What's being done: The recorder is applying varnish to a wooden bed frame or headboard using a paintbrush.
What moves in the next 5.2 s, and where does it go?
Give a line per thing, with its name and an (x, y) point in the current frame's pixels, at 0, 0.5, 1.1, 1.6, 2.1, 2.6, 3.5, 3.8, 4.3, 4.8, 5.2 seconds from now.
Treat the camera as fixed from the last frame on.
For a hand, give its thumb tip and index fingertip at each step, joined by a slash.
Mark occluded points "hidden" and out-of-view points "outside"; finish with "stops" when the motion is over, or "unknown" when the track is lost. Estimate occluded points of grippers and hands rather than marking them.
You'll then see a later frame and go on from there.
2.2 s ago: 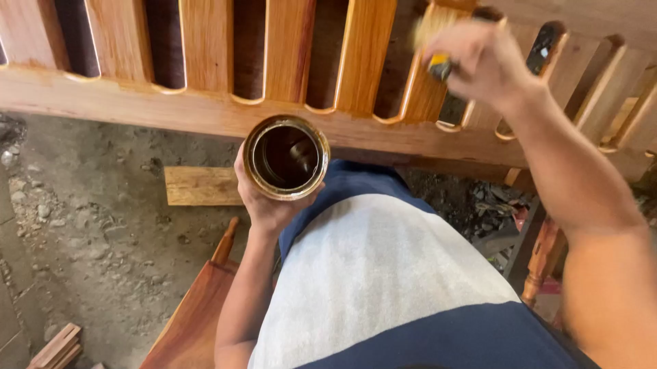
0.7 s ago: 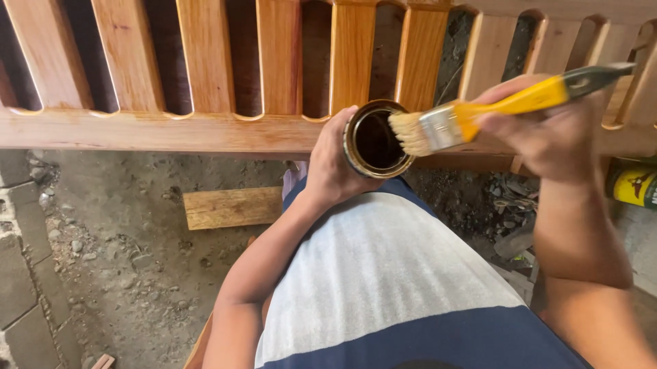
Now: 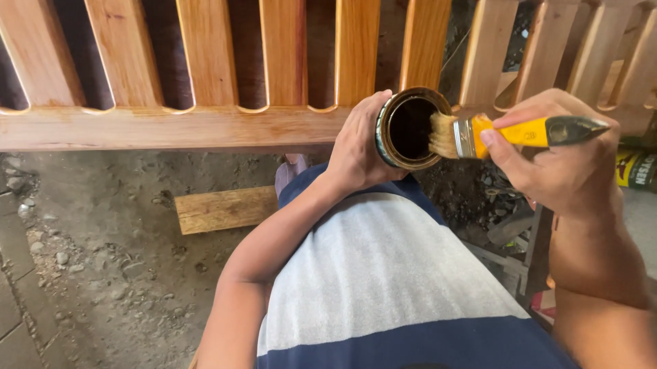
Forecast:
open green and yellow varnish can: (413, 129) (369, 128) (292, 148) (295, 147) (299, 144) (302, 145) (301, 147) (306, 142) (309, 147) stops
yellow-handled paintbrush: (505, 134) (574, 102) (475, 84) (497, 32) (475, 21) (467, 35) (478, 82) (469, 103) (415, 100) (428, 65) (429, 71)
left hand: (406, 168)/(388, 93) (387, 165)/(344, 95) (325, 178)/(258, 135) (330, 177)/(265, 133) (336, 177)/(270, 132) (338, 177)/(271, 135) (338, 173)/(271, 131) (341, 175)/(274, 131) stops
right hand: (486, 129)/(504, 123) (589, 101)/(588, 103) (463, 88)/(469, 82) (476, 50)/(481, 48) (474, 25)/(476, 22) (470, 30)/(467, 36) (464, 94)/(466, 89) (464, 100)/(467, 91) (412, 91)/(412, 90) (435, 63)/(429, 73) (439, 62)/(423, 65)

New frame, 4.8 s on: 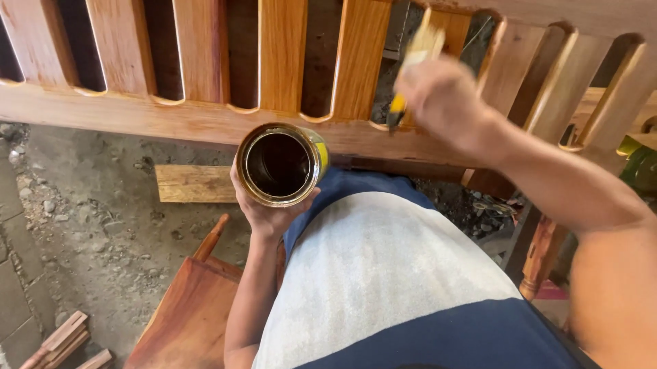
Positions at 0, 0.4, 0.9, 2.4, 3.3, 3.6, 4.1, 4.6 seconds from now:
open green and yellow varnish can: (281, 164) (283, 168) (291, 165) (423, 155) (286, 172) (246, 182) (252, 175) (264, 173)
yellow-handled paintbrush: (413, 74) (411, 82) (469, 37) (484, 154) (497, 101) (429, 82) (394, 37) hidden
left hand: (318, 195)/(250, 150) (319, 196)/(250, 151) (324, 193)/(256, 145) (416, 190)/(399, 122) (317, 202)/(257, 157) (279, 202)/(217, 176) (285, 197)/(229, 174) (300, 197)/(233, 167)
right hand: (420, 72)/(415, 82) (420, 73)/(404, 76) (448, 31)/(455, 37) (463, 163)/(476, 146) (506, 96)/(507, 95) (423, 82)/(425, 74) (379, 48)/(382, 39) unknown

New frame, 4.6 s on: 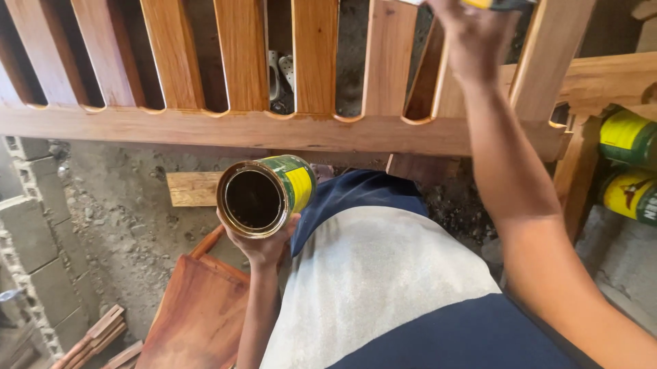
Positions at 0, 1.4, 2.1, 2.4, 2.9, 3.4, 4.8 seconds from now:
open green and yellow varnish can: (264, 195) (304, 196) (366, 168) (398, 163) (403, 159) (385, 152) (252, 186)
yellow-handled paintbrush: hidden outside (454, 145) (400, 169) (478, 172) (474, 199) (472, 63)
left hand: (300, 217)/(235, 190) (339, 222)/(275, 178) (385, 193)/(334, 143) (402, 194)/(366, 136) (405, 194)/(374, 129) (391, 191)/(358, 127) (287, 211)/(222, 177)

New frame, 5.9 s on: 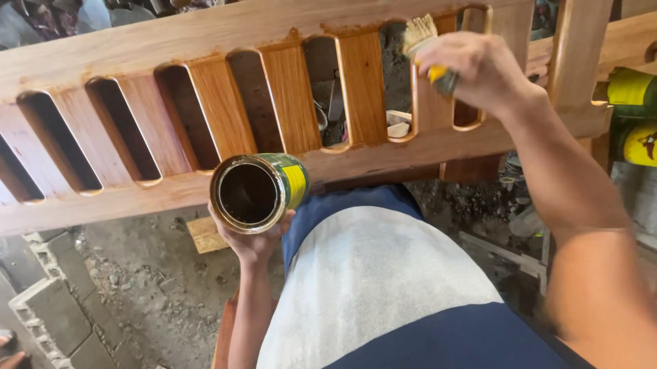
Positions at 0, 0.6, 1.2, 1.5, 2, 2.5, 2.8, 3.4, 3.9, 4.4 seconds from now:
open green and yellow varnish can: (258, 191) (258, 193) (259, 190) (258, 189) (260, 187) (264, 182) (271, 183) (285, 192) (292, 191) (298, 194)
yellow-handled paintbrush: (431, 59) (445, 38) (457, 32) (477, 28) (529, 14) (577, 21) (539, 54) (465, 124) (484, 118) (465, 109)
left hand: (294, 217)/(228, 186) (293, 217)/(229, 185) (294, 214)/(230, 181) (294, 213)/(230, 183) (295, 209)/(231, 178) (299, 210)/(235, 176) (304, 210)/(240, 174) (317, 219)/(258, 179) (305, 220)/(269, 181) (330, 224)/(269, 187)
right hand: (428, 70)/(424, 74) (443, 29)/(458, 19) (438, 29)/(454, 28) (476, 19)/(487, 30) (521, 6)/(530, 7) outside/(578, 6) (536, 56)/(539, 49) (461, 129)/(466, 126) (477, 120)/(483, 118) (454, 115)/(460, 113)

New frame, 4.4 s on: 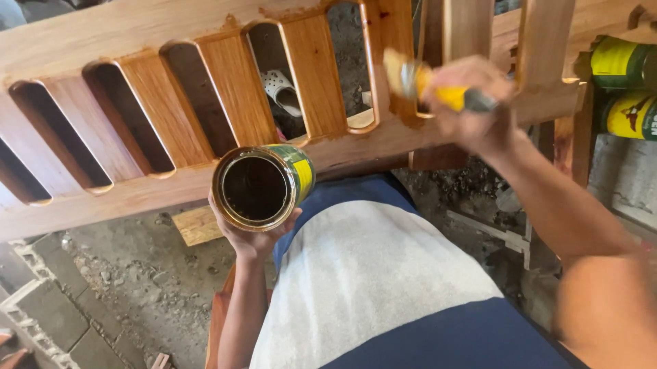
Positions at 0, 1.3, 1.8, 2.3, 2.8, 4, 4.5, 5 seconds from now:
open green and yellow varnish can: (262, 187) (265, 188) (274, 190) (323, 192) (363, 190) (313, 214) (269, 238) (276, 237)
yellow-handled paintbrush: (433, 86) (407, 126) (417, 43) (489, 13) (402, 184) (520, 99) (534, 272) (556, 64)
left hand: (300, 215)/(229, 180) (306, 215)/(237, 178) (312, 215)/(241, 176) (348, 221)/(288, 168) (372, 221)/(331, 168) (336, 243)/(288, 195) (302, 251)/(236, 240) (310, 246)/(243, 239)
right hand: (423, 93)/(429, 90) (404, 105)/(407, 99) (393, 61)/(404, 56) (553, 20)/outside (394, 191)/(399, 179) (551, 88)/(541, 90) (569, 264)/(538, 260) (536, 80)/(549, 61)

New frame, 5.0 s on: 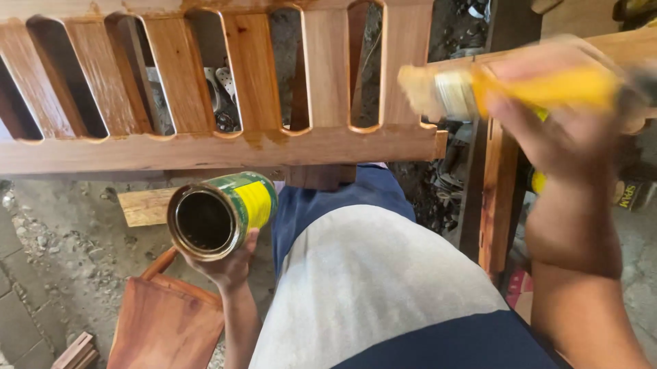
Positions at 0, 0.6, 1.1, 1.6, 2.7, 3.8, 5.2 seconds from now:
open green and yellow varnish can: (221, 215) (230, 214) (227, 213) (230, 211) (235, 194) (233, 196) (249, 193)
yellow-handled paintbrush: (503, 90) (422, 79) (423, 43) (425, 50) (405, 55) outside outside
left hand: (256, 229)/(182, 213) (265, 233)/(194, 211) (265, 233)/(191, 211) (267, 232)/(194, 208) (275, 217)/(203, 192) (273, 219)/(198, 196) (288, 217)/(218, 189)
right hand: (486, 101)/(498, 86) (416, 77)/(420, 71) (424, 50)/(420, 55) (421, 65)/(420, 59) (401, 60)/(413, 57) outside outside

